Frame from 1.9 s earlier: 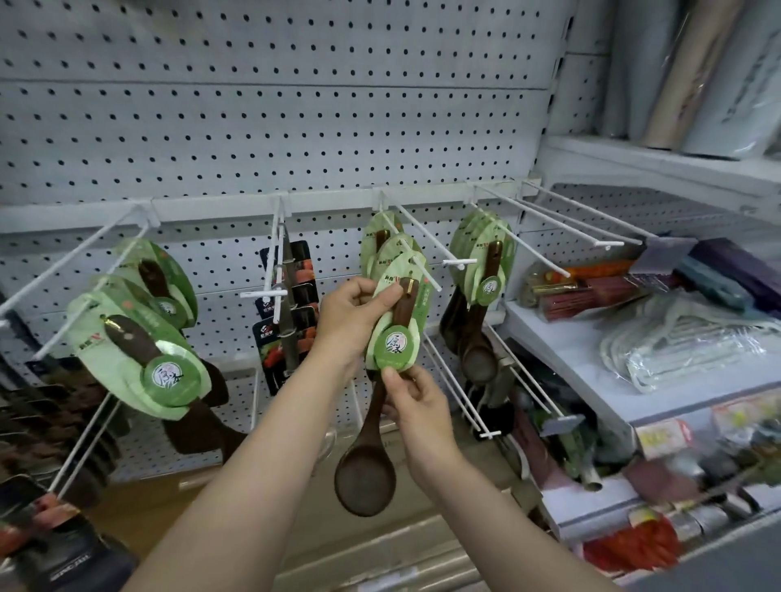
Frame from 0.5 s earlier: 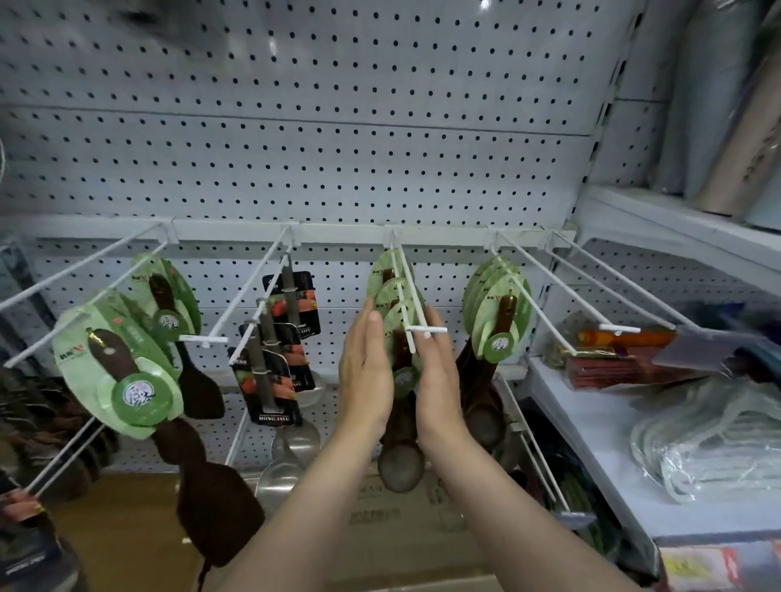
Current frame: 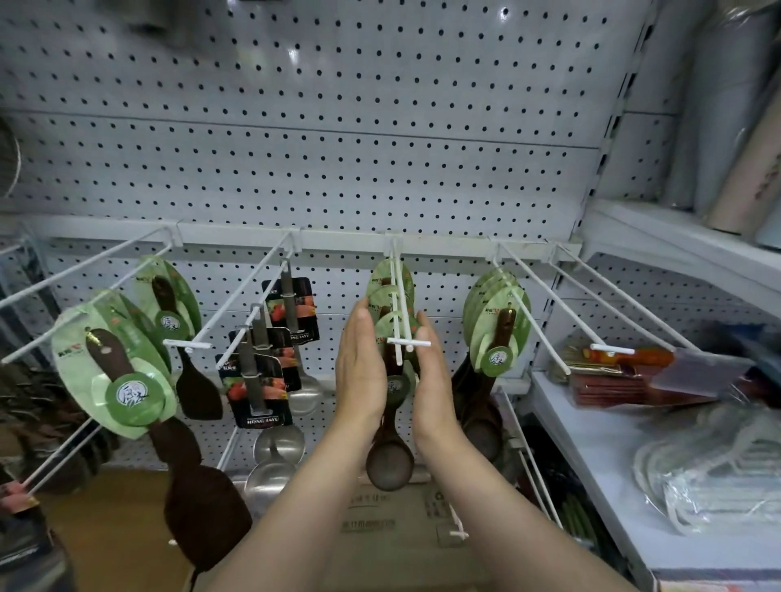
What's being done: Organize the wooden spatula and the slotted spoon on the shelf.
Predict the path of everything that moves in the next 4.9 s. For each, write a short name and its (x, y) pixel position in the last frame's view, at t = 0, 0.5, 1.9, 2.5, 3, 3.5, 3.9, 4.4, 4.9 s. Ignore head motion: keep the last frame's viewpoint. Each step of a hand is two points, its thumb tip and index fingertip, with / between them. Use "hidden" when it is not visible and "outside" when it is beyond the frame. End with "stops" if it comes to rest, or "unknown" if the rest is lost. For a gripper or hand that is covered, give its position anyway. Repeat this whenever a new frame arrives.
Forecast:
dark wooden ladle with green card: (393, 400) (388, 413) (384, 377) (387, 386) (392, 377) stops
left hand: (362, 304)/(376, 289) (351, 288)/(385, 291) (363, 280)/(386, 270) (360, 288)/(374, 276) (367, 281)/(366, 266) (357, 263)/(375, 265) (357, 261)/(394, 265) (344, 282)/(356, 273) (347, 331)/(363, 317)
right hand: (414, 326)/(412, 307) (431, 304)/(405, 302) (400, 292)/(398, 291) (411, 295)/(396, 290) (412, 303)/(415, 290) (414, 275)/(406, 273) (408, 272)/(393, 272) (424, 287)/(421, 283) (424, 339)/(405, 330)

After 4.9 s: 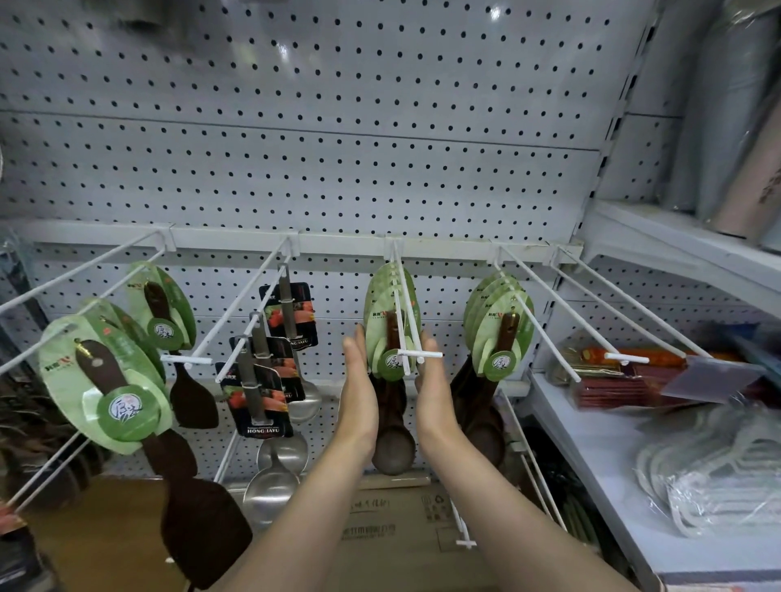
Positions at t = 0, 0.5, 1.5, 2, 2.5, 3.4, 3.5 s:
small steel ladles with black cards: (261, 410) (261, 410) (261, 410) (261, 410) (257, 419) (276, 387) (277, 385)
left hand: (349, 339)/(364, 322) (353, 332)/(373, 316) (348, 346)/(372, 336) (235, 416)/(304, 386) (170, 380)/(204, 345) (209, 316)/(267, 315) (207, 315)/(265, 318)
right hand: (428, 345)/(408, 336) (427, 344)/(420, 332) (413, 347)/(413, 333) (342, 380)/(350, 356) (248, 385)/(290, 347) (263, 331)/(284, 316) (262, 327)/(281, 312)

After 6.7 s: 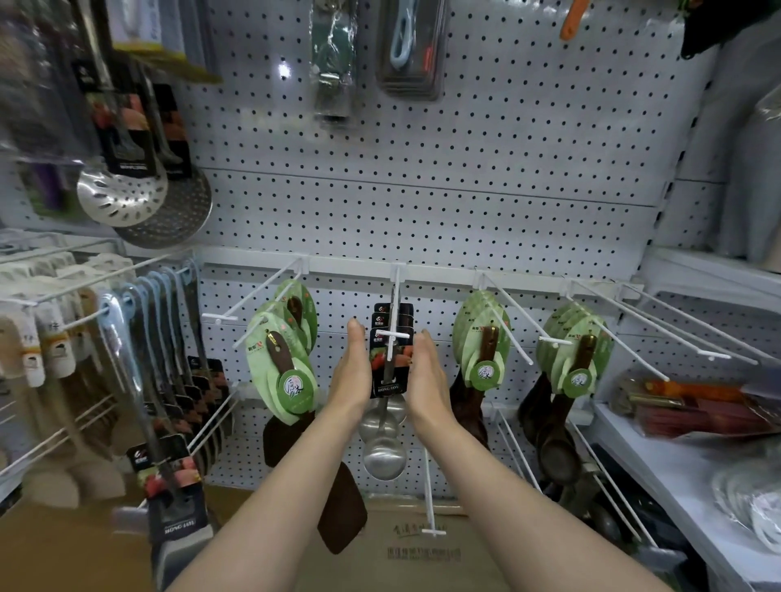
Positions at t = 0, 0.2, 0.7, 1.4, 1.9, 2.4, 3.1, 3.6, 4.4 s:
dark wooden spatula with green card: (306, 419) (306, 419) (306, 419) (306, 419) (312, 418) (283, 439) (283, 434) (281, 421) (267, 401)

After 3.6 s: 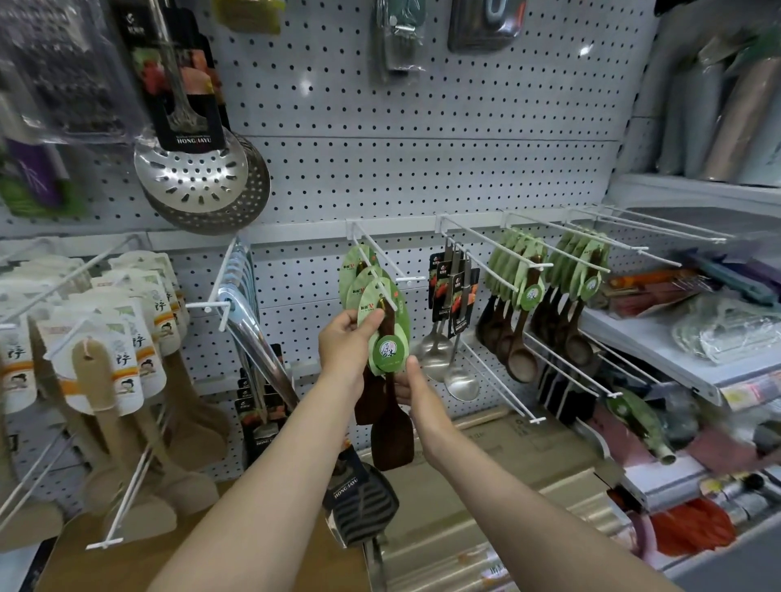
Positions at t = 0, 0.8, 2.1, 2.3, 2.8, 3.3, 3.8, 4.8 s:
dark wooden spatula with green card: (390, 376) (384, 360) (384, 364) (383, 359) (378, 342) (375, 341) (376, 338) (370, 340)
slotted steel turner with blue handle: (290, 400) (290, 400) (290, 400) (290, 400) (290, 400) (290, 400) (290, 400) (304, 416)
left hand: (381, 315)/(377, 316) (357, 282)/(359, 267) (357, 302)/(353, 279) (360, 298)/(359, 278) (353, 281)/(353, 269) (353, 277)/(351, 266) (351, 272)/(351, 264) (250, 345)/(253, 347)
right hand: (411, 362)/(385, 373) (409, 288)/(376, 295) (430, 304)/(412, 289) (416, 305)/(398, 292) (407, 285)/(384, 283) (403, 282)/(378, 283) (401, 269)/(374, 280) (322, 430)/(319, 452)

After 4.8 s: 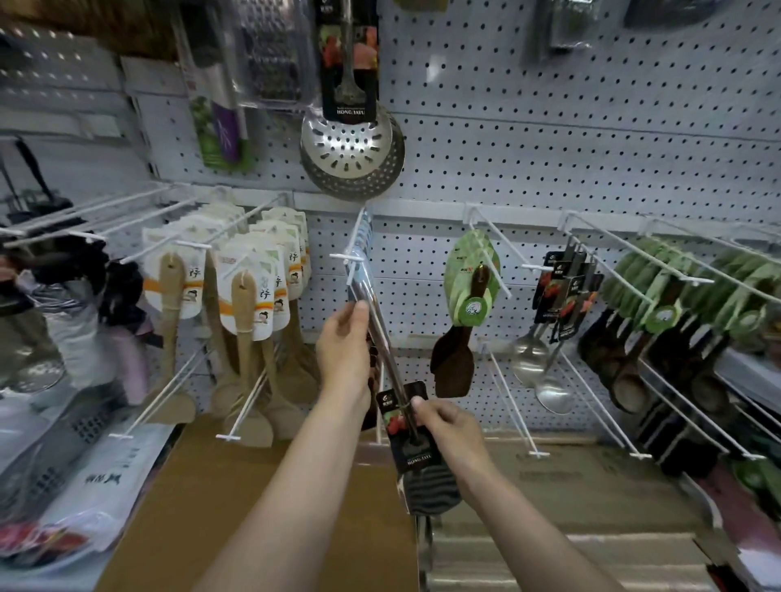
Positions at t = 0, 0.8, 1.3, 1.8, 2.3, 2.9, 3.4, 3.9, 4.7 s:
slotted steel turner with blue handle: (395, 381) (372, 393) (329, 386) (332, 383) (353, 362) (349, 337) (342, 353) (348, 334) (348, 343)
left hand: (364, 304)/(364, 307) (363, 294)/(368, 307) (349, 296)/(350, 300) (346, 298)/(347, 299) (354, 299)/(356, 299) (314, 240)/(335, 243) (336, 238)/(372, 246) (339, 218)/(368, 223) (333, 224)/(371, 227)
right hand: (411, 398)/(405, 417) (385, 418)/(380, 435) (347, 409)/(336, 433) (366, 392)/(347, 415) (392, 314)/(363, 339) (384, 265)/(367, 260) (384, 243)/(361, 247) (382, 233)/(357, 234) (379, 225)/(357, 227)

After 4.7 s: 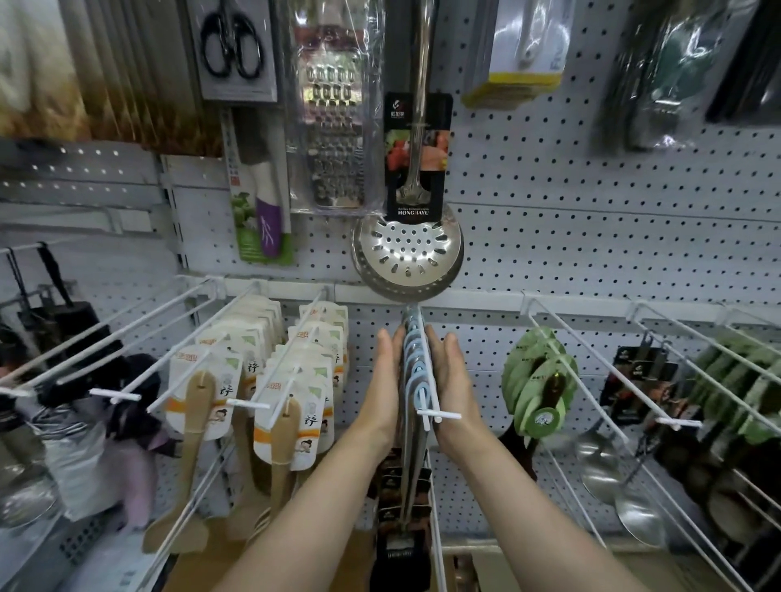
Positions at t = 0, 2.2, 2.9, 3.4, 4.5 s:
left hand: (390, 331)/(430, 331) (397, 394)/(410, 369) unknown
right hand: (442, 332)/(410, 327) (454, 399)/(430, 374) unknown

